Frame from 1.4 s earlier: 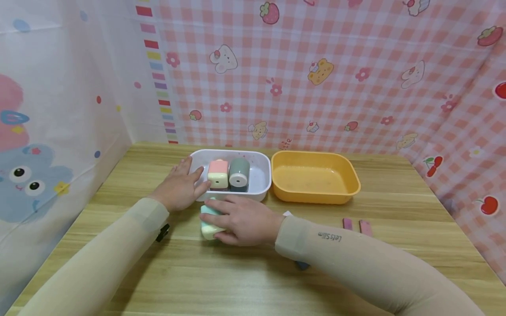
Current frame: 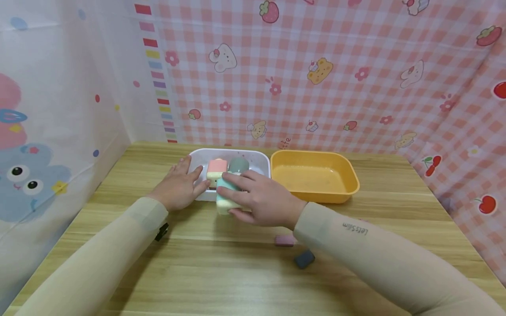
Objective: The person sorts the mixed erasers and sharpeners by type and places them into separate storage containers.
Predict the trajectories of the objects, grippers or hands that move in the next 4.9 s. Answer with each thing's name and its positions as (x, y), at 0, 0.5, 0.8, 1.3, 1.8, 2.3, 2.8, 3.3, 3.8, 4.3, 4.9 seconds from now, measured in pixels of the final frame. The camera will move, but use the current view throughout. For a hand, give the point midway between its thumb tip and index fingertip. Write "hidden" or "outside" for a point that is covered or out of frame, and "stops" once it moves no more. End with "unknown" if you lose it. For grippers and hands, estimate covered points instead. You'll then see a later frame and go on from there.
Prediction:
light blue and cream pencil sharpener: (226, 194) (246, 174) (253, 167) (254, 168) (254, 170) (253, 173) stops
right hand: (224, 199) (242, 176) (247, 169) (248, 169) (248, 171) (247, 174) (247, 176) (249, 176) (249, 176) (250, 176) (253, 173)

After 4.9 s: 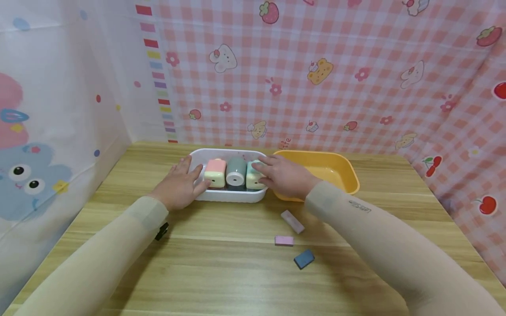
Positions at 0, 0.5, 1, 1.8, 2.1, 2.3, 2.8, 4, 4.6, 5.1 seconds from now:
right hand: (253, 173) (266, 179) (279, 189) (286, 214) (286, 219) (286, 220) (285, 222) (286, 221) stops

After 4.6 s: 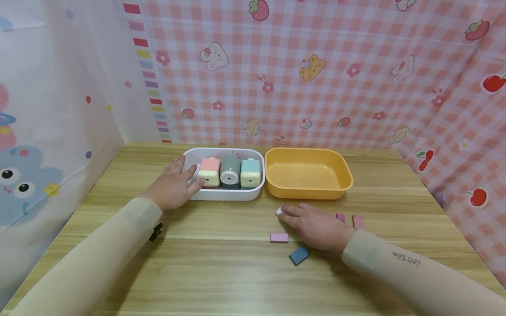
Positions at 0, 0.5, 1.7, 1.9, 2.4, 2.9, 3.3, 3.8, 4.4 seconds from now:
long white eraser: (281, 212) (280, 212) (284, 185) (287, 179) (286, 167) (278, 163) (275, 164) hidden hidden
right hand: (282, 217) (283, 216) (288, 192) (290, 186) (289, 175) (281, 169) (277, 168) (276, 175) (274, 172)

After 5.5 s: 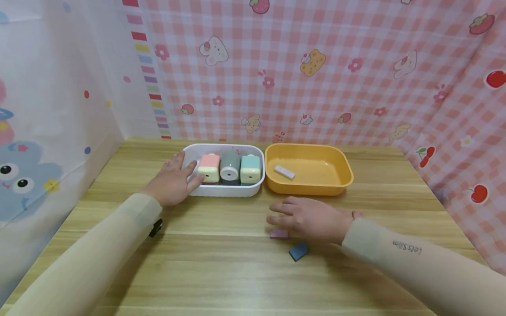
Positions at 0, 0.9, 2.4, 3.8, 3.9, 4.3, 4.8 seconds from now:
right hand: (273, 222) (274, 235) (283, 199) (298, 161) stops

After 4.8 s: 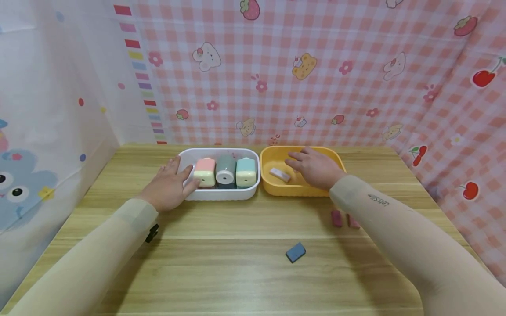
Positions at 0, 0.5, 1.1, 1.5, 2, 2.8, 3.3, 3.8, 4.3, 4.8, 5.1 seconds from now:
magenta eraser: (336, 218) (336, 218) (336, 218) (336, 218) (335, 215) (335, 215) (335, 215) (334, 215) (327, 205) (323, 185) (320, 181)
right hand: (290, 164) (290, 164) (317, 182) (329, 206) (328, 219) (328, 220) (328, 220) (327, 219) (320, 210) (316, 194) (314, 189)

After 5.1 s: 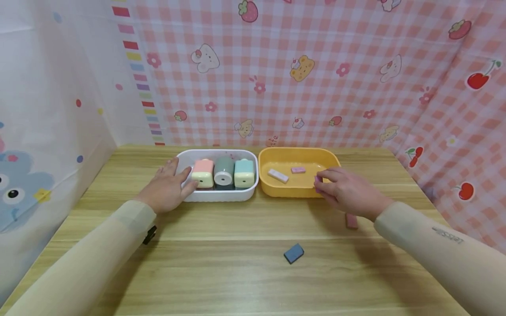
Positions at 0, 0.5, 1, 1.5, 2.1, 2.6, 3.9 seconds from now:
magenta eraser: (318, 182) (311, 174) (305, 169) (302, 168) (293, 181) stops
right hand: (312, 190) (303, 181) (299, 176) (298, 176) (298, 175) (302, 176) (340, 214)

